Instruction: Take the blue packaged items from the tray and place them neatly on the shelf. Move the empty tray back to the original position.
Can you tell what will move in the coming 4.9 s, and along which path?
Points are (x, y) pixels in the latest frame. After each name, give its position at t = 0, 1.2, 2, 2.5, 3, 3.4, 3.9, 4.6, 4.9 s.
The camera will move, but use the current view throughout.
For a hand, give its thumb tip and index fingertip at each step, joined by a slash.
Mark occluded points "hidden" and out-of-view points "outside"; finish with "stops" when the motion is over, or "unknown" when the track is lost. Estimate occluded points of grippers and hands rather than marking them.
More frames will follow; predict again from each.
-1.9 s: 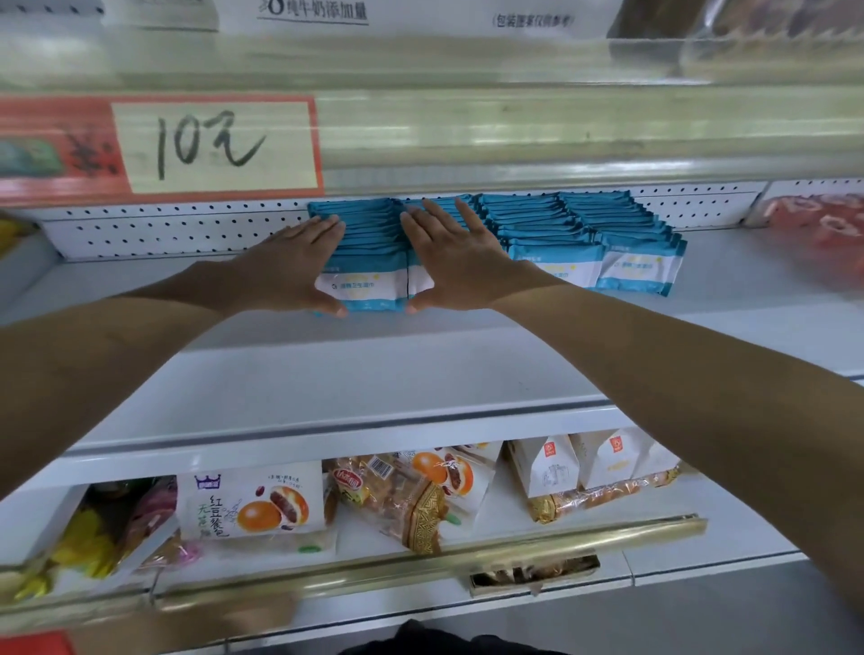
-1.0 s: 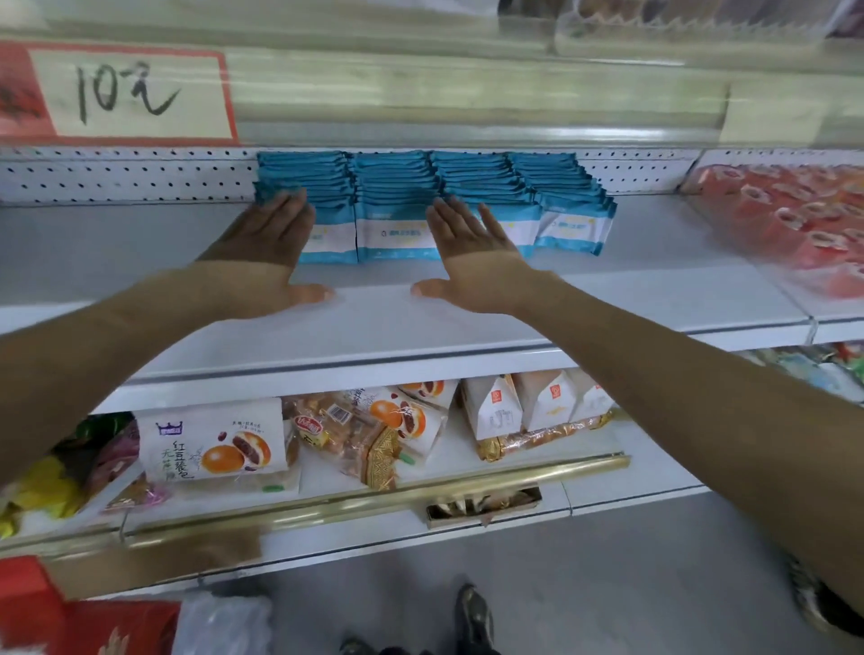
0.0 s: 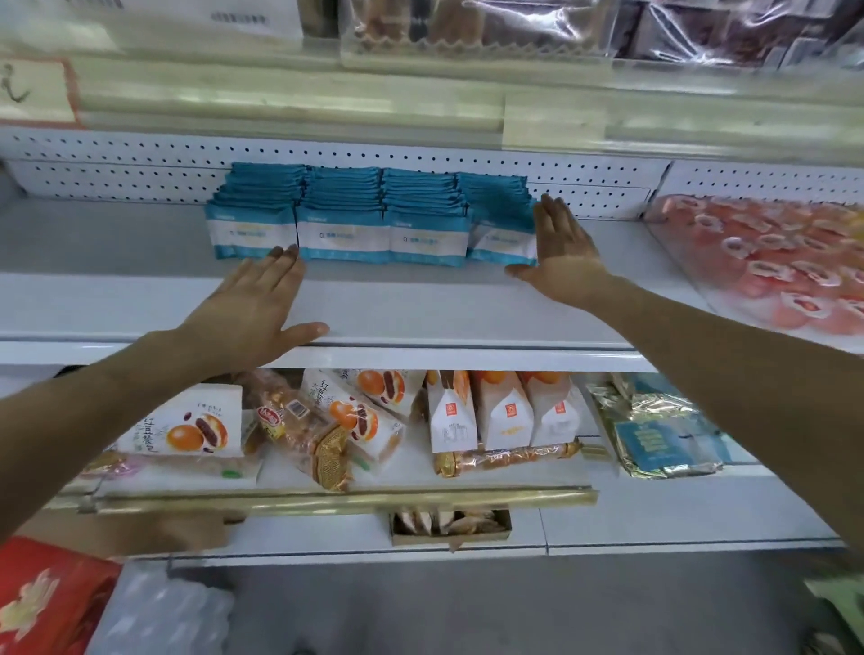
left hand: (324, 323)/(300, 256) (393, 294)/(373, 243) (379, 321)/(361, 286) (82, 374)/(56, 353) outside outside outside outside outside
right hand: (508, 268)/(542, 202) (493, 258)/(495, 194) (468, 240)/(473, 190) (205, 309)/(204, 275) outside outside outside outside (9, 468)/(5, 432)

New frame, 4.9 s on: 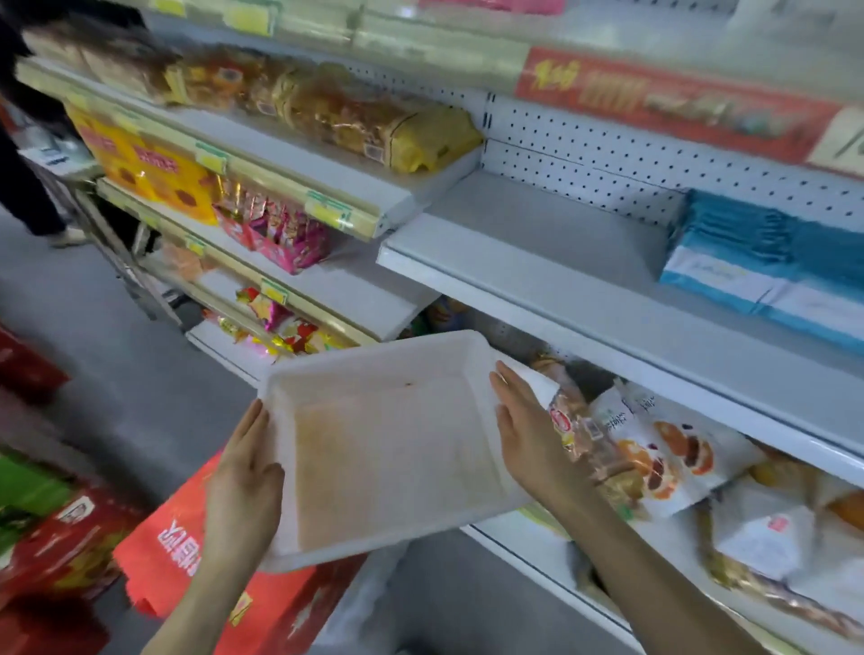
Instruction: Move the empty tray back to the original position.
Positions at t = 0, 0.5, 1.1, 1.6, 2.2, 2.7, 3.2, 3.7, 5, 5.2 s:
white plastic tray: (389, 446) (657, 566) outside hidden hidden hidden hidden hidden hidden hidden
left hand: (265, 477)/(267, 404) (500, 484)/(521, 417) outside unknown
right hand: (499, 405)/(492, 372) (814, 602)/(816, 547) unknown

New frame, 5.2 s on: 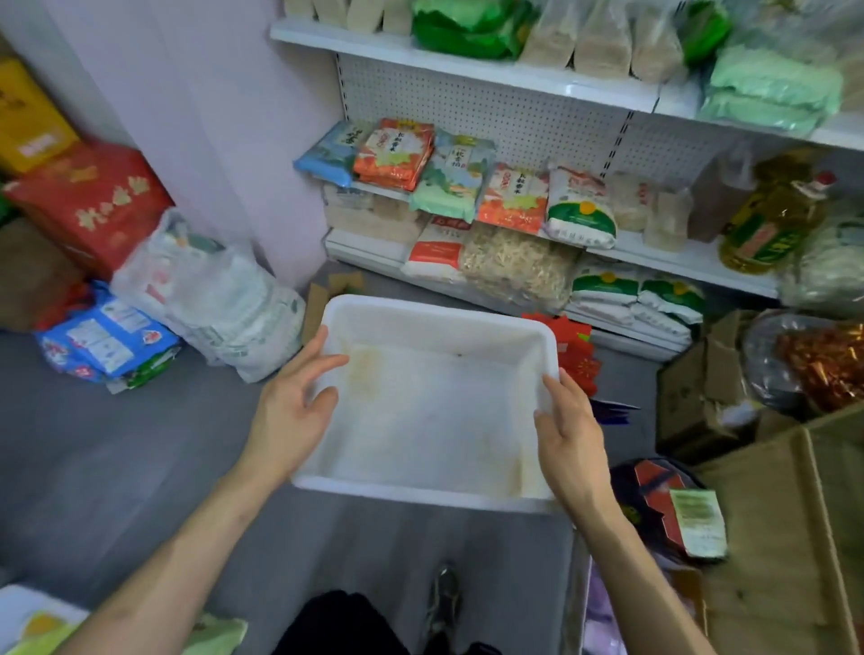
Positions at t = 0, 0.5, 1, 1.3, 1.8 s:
white plastic tray: (432, 402) (408, 364) (409, 374) (408, 376) (410, 388)
left hand: (327, 394)/(348, 363) (324, 347)/(349, 331) (350, 364)/(366, 345) (353, 366)/(368, 350) (360, 381)/(374, 361)
right hand: (546, 412)/(548, 377) (493, 389)/(488, 358) (473, 400)/(470, 379) (466, 399)/(466, 382) (458, 409)/(465, 393)

